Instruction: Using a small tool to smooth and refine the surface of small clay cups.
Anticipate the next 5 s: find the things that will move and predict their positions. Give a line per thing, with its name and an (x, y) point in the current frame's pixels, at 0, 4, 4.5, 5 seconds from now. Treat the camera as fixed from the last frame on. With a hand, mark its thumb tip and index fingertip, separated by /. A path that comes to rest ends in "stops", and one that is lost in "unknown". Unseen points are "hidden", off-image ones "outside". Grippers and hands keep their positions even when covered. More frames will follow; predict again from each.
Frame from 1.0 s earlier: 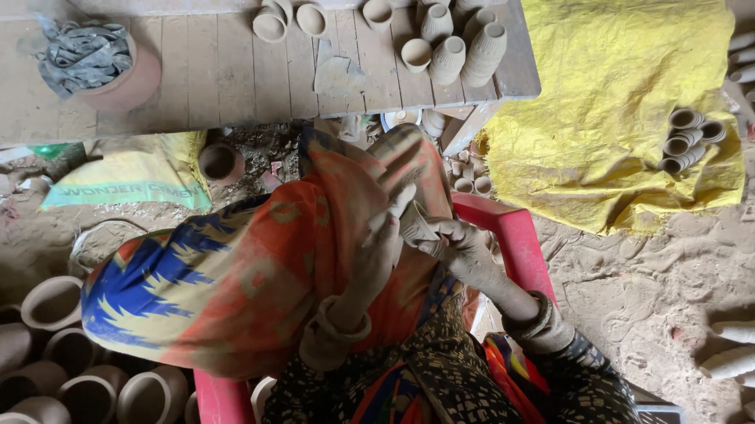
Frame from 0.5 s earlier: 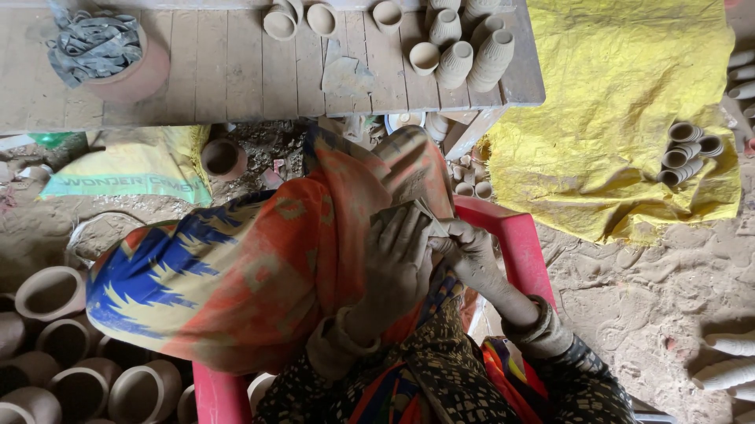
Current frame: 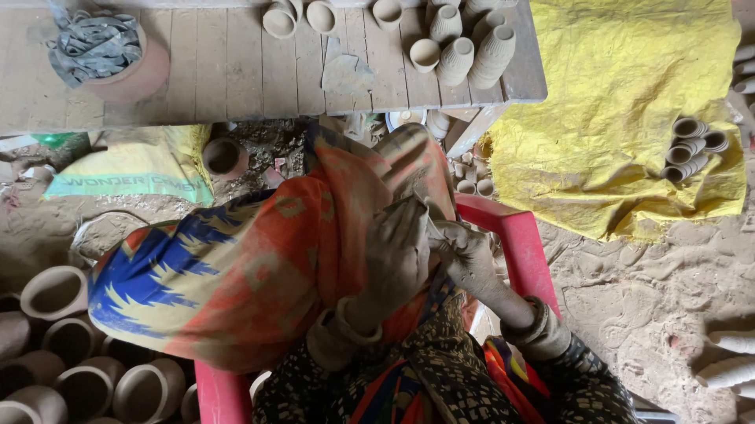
small ribbed clay cup: (434, 236) (405, 218) (406, 213) (408, 212)
gray sandpaper piece: (420, 221) (398, 246) (399, 241) (395, 194)
left hand: (425, 232)/(422, 207) (375, 214)/(405, 183) (378, 206)/(411, 176) (386, 213)/(402, 198)

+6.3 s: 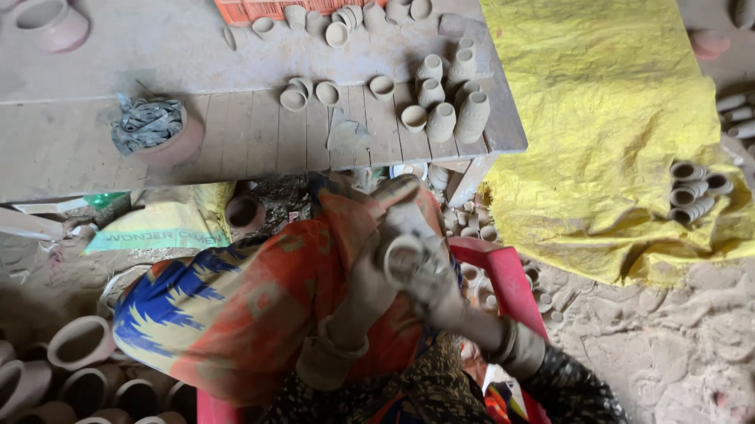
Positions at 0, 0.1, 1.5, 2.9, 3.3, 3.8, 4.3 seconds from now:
small ribbed clay cup: (405, 260) (424, 238) (394, 276) (442, 253) (437, 249) (451, 244) (453, 255)
gray sandpaper piece: (407, 224) (402, 261) (385, 238) (437, 265) (435, 260) (438, 249) (421, 234)
left hand: (381, 233)/(404, 215) (386, 233)/(398, 205) (355, 247)/(381, 243) (432, 256)/(437, 248) (434, 267)/(442, 257) (434, 267)/(438, 254) (439, 273)/(442, 256)
right hand: (414, 289)/(397, 279) (416, 266)/(407, 252) (404, 287)/(397, 282) (444, 244)/(442, 235) (458, 231)/(433, 242) (460, 231)/(439, 229) (445, 245)/(441, 239)

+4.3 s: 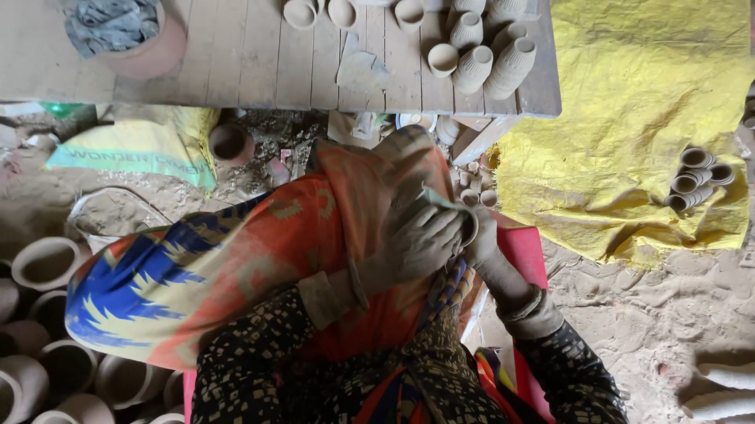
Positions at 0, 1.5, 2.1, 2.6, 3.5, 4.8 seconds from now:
gray sandpaper piece: (439, 200) (452, 221) (453, 235) (452, 226) (440, 219) (450, 170)
left hand: (453, 246)/(459, 228) (455, 236)/(459, 234) (452, 241)/(457, 240) (450, 229)/(447, 228) (450, 233)/(445, 224) (466, 228)/(491, 197)
right hand: (457, 212)/(452, 204) (478, 205)/(454, 195) (466, 211)/(447, 208) (478, 219)/(456, 206) (459, 210)/(448, 200) (449, 207)/(448, 192)

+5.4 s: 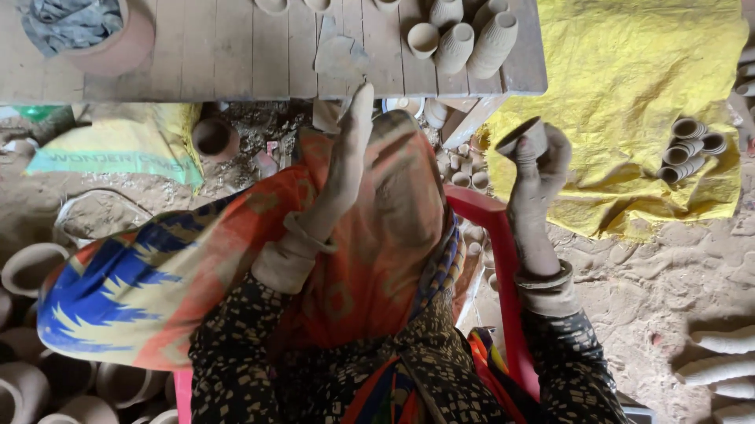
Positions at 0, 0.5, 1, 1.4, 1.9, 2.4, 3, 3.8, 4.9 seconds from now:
small ribbed clay cup: (524, 141) (443, 177) (443, 183) (463, 197) (454, 177) (435, 178) (424, 175) (433, 195) (412, 198)
gray sandpaper piece: (366, 108) (419, 153) (391, 153) (407, 138) (403, 160) (403, 192) (400, 164) (410, 169) (397, 179)
left hand: (363, 128)/(380, 101) (408, 152)/(412, 127) (401, 166)/(405, 143) (392, 164)/(407, 140) (385, 166)/(397, 157) (383, 174)/(396, 169) (405, 181)/(406, 153) (425, 205)/(427, 172) (404, 183)/(400, 179)
right hand: (511, 146)/(510, 138) (465, 197)/(473, 162) (440, 197)/(443, 169) (479, 171)/(442, 181) (482, 164)/(450, 161) (467, 162)/(440, 159) (446, 182)/(434, 170) (426, 208)/(422, 204) (422, 213)/(416, 205)

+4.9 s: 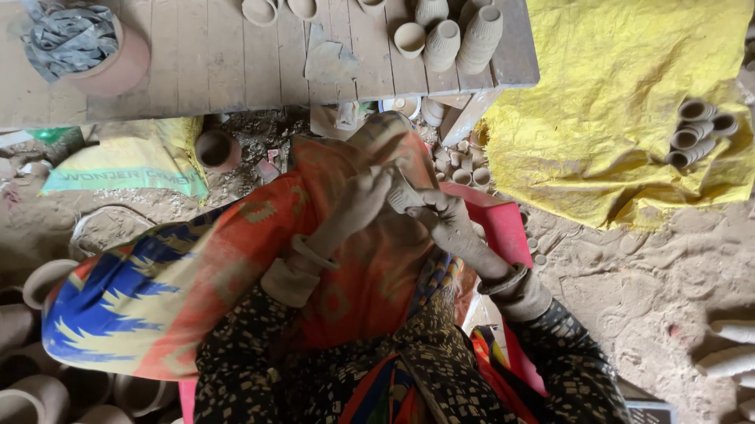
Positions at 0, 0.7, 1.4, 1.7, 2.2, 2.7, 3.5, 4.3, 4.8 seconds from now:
small ribbed clay cup: (405, 196) (420, 181) (454, 186) (458, 197) (444, 197) (422, 173) (422, 208) (417, 209) (419, 199)
gray sandpaper piece: (389, 178) (385, 153) (402, 157) (408, 163) (424, 169) (397, 152) (406, 164) (395, 168) (402, 162)
left hand: (397, 181)/(393, 178) (370, 163)/(383, 153) (389, 175)/(403, 172) (395, 185)/(406, 170) (429, 199)/(435, 163) (391, 174)/(401, 155) (417, 185)/(409, 146) (387, 178)/(395, 151) (381, 172)/(398, 158)
right hand: (414, 210)/(407, 202) (426, 201)/(423, 189) (471, 174)/(448, 162) (472, 165)/(459, 170) (465, 167)/(442, 163) (436, 190)/(435, 179) (421, 213)/(418, 202) (417, 222)/(412, 214) (424, 214)/(424, 207)

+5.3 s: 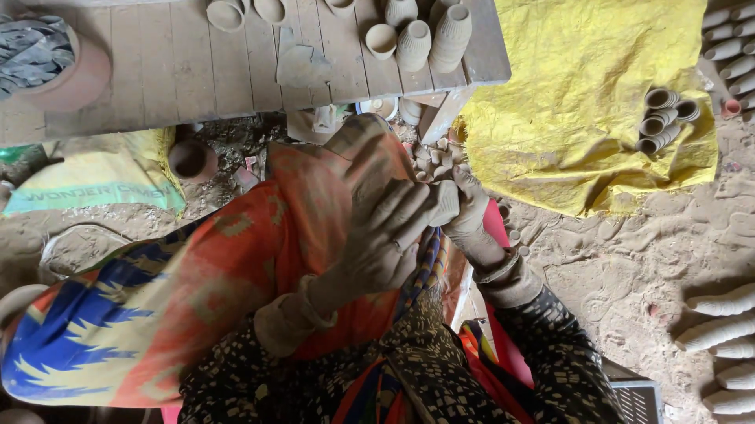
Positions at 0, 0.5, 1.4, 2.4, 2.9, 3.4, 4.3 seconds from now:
small ribbed clay cup: (442, 203) (443, 205) (446, 212) (435, 223) (465, 244) (436, 218) (398, 189)
gray sandpaper piece: (409, 194) (412, 195) (419, 195) (417, 181) (432, 218) (415, 187) (374, 171)
left hand: (410, 236)/(428, 194) (426, 236)/(441, 215) (431, 242)/(441, 223) (409, 221)/(428, 192) (426, 232)/(440, 218) (411, 241)/(428, 215) (371, 191)/(381, 178)
right hand: (460, 173)/(440, 173) (457, 169)/(443, 181) (474, 156)/(428, 184) (476, 164)/(427, 199) (466, 166)/(427, 179) (463, 167)/(435, 181) (432, 184)/(414, 173)

